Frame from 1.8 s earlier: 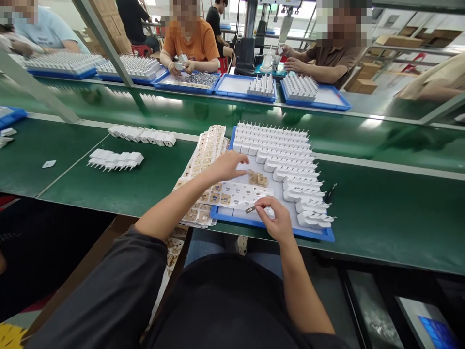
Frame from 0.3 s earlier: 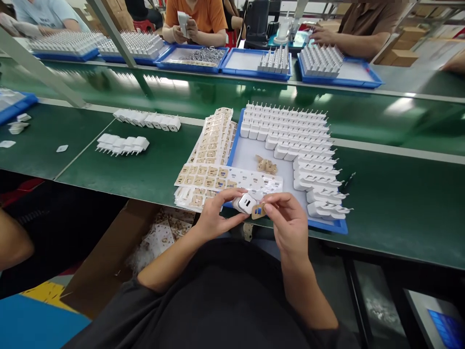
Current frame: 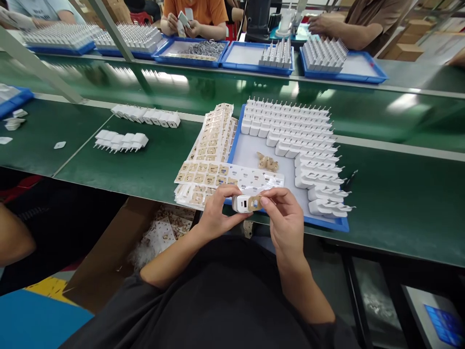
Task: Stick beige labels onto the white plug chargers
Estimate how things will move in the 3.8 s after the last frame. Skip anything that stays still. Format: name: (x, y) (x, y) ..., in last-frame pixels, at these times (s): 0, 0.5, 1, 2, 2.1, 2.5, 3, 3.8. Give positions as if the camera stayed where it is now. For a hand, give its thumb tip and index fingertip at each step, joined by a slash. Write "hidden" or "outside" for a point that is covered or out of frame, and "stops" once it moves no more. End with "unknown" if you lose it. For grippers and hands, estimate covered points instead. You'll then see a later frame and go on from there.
white plug charger: (240, 204) (237, 203) (236, 204) (238, 198) (239, 199) (238, 200) (229, 194) (150, 138)
beige label: (254, 204) (246, 205) (244, 206) (243, 210) (243, 212) (241, 211) (240, 231) hidden
left hand: (251, 212)/(242, 195) (251, 211)/(244, 196) (250, 209)/(243, 197) (245, 205)/(240, 205) (246, 207)/(240, 208) (245, 209)/(237, 207) (243, 204)/(229, 190) (161, 140)/(152, 134)
right hand: (261, 198)/(264, 197) (255, 200)/(256, 200) (252, 202)/(255, 201) (246, 203)/(248, 199) (246, 203)/(248, 200) (247, 206)/(246, 200) (248, 214)/(247, 215) (259, 174)/(257, 167)

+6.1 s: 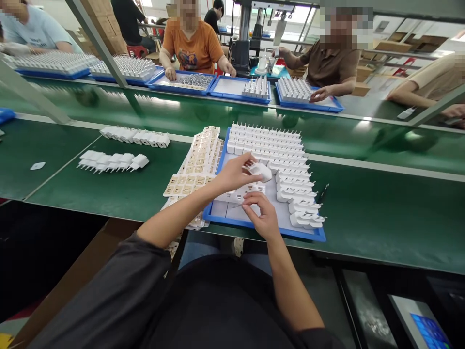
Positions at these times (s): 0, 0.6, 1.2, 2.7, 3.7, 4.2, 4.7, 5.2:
white plug charger: (260, 172) (221, 209) (219, 220) (218, 218) (216, 218) (182, 188) (148, 157) (147, 162)
white sheet of beige labels: (214, 188) (214, 188) (214, 188) (214, 188) (214, 188) (214, 188) (214, 188) (217, 198)
beige label: (238, 205) (215, 242) (227, 221) (224, 222) (222, 223) hidden hidden hidden
left hand: (261, 179)/(255, 167) (222, 224)/(225, 202) (225, 233)/(226, 210) (224, 232)/(222, 213) (224, 232)/(221, 212) (193, 194)/(186, 181) (156, 157)/(147, 152) (209, 185)/(208, 182)
right hand: (245, 204)/(244, 205) (223, 234)/(224, 234) (235, 213)/(236, 214) (231, 215)/(231, 209) (227, 222)/(224, 222) (258, 176)/(259, 166) (246, 182)/(243, 175) (252, 185)/(247, 182)

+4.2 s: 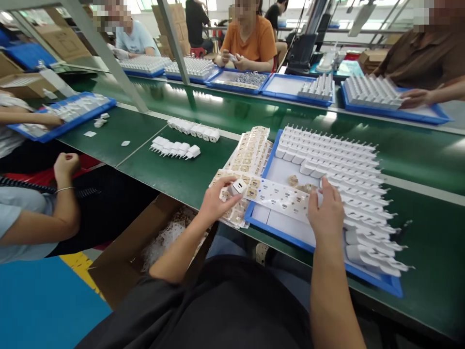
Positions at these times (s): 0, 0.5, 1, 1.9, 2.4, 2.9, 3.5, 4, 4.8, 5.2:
white plug charger: (237, 187) (202, 150) stops
white plug charger: hidden hidden hidden hidden hidden (317, 163) (290, 215) (280, 225) stops
white sheet of beige labels: (262, 192) (262, 192) (263, 203) (274, 218) (273, 199) stops
beige label: hidden hidden hidden hidden (287, 214) (289, 216) (279, 240) (284, 232) (276, 226) (275, 227)
left hand: (240, 193)/(235, 179) (207, 151)/(201, 145) (256, 188)/(254, 185) (272, 208)/(275, 196) (278, 179)/(281, 171) (311, 174)/(317, 166) (279, 226)/(270, 205) (272, 234)/(271, 214) (274, 236)/(275, 216) (275, 235)/(276, 217)
right hand: (314, 191)/(315, 179) (295, 193)/(291, 185) (305, 199)/(299, 194) (275, 208)/(270, 205) (298, 216)/(295, 216) (296, 219)/(293, 219) (288, 236)/(290, 237) (293, 228)/(295, 228) (287, 223)/(289, 224) (282, 223)/(287, 224)

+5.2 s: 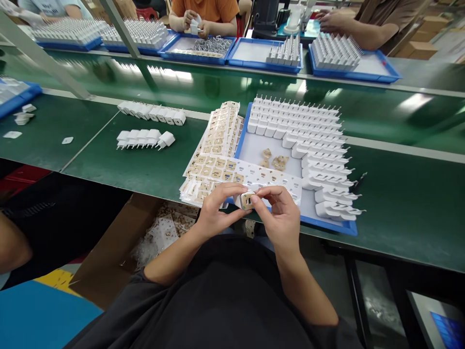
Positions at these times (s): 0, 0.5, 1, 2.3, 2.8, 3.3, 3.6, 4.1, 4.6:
white plug charger: (243, 201) (243, 200) (247, 198) (190, 152) (170, 134) (170, 140) stops
white sheet of beige labels: (243, 174) (243, 174) (243, 174) (243, 174) (243, 174) (243, 181) (252, 184) (239, 182) (243, 182)
left hand: (249, 209)/(247, 192) (248, 208)/(247, 192) (250, 207)/(249, 201) (197, 155)/(194, 143) (180, 128)/(173, 128) (241, 179)/(235, 172) (248, 178)/(242, 172) (245, 174)/(242, 168) (246, 172)/(243, 171)
right hand: (254, 196)/(258, 196) (254, 195)/(256, 195) (251, 199)/(251, 194) (271, 169)/(270, 159) (265, 174)/(264, 170) (276, 176)/(274, 171) (255, 186)/(249, 182) (261, 188)/(257, 188) (254, 193)/(256, 181)

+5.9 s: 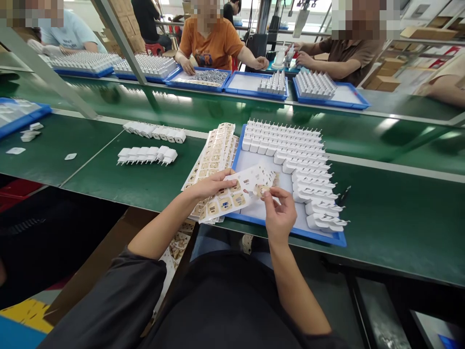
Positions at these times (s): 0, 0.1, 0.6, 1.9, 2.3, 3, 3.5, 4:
white plug charger: hidden hidden hidden hidden (289, 157) (245, 205) (240, 211) (240, 210)
white sheet of beige labels: (236, 193) (236, 193) (237, 179) (232, 179) stops
beige label: (260, 191) (264, 188) (265, 192) (261, 200) (263, 200) (242, 229) (248, 213) (247, 212)
left hand: (240, 183)/(234, 183) (239, 182)/(233, 182) (246, 188)/(245, 183) (277, 164)/(283, 147) (281, 164)/(283, 157) (245, 218)/(244, 198) (245, 224)/(245, 202) (246, 224)/(246, 202)
right hand: (266, 194)/(268, 190) (268, 195)/(271, 190) (271, 197)/(273, 189) (267, 201)/(265, 200) (269, 201)/(267, 201) (249, 221)/(250, 222) (256, 205)/(257, 206) (255, 206)/(256, 206)

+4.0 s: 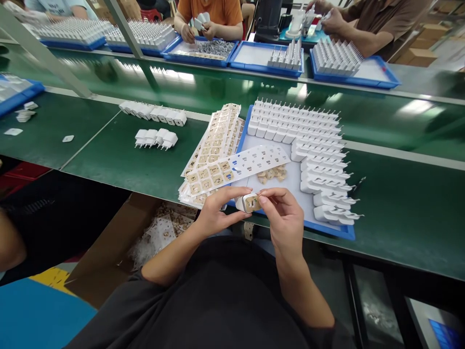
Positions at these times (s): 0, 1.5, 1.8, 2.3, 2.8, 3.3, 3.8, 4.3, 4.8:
white plug charger: (245, 203) (243, 203) (244, 205) (187, 156) (171, 135) (158, 138) stops
white sheet of beige labels: (236, 167) (236, 167) (236, 167) (236, 167) (236, 167) (236, 166) (232, 173) (226, 189) (235, 164)
beige label: hidden hidden hidden hidden hidden hidden hidden (233, 179) (256, 187)
left hand: (250, 215)/(251, 192) (250, 213)/(249, 205) (248, 216)/(245, 197) (198, 158)/(193, 149) (179, 131)/(170, 127) (223, 171)/(216, 162) (230, 180)/(224, 172) (232, 181)/(228, 189) (220, 153)/(220, 150)
right hand: (261, 197)/(262, 196) (254, 202)/(254, 201) (254, 209)/(252, 210) (278, 174)/(275, 169) (274, 178)/(270, 174) (272, 179)/(268, 176) (245, 181)/(237, 175) (234, 183)/(228, 184) (263, 186)/(262, 187)

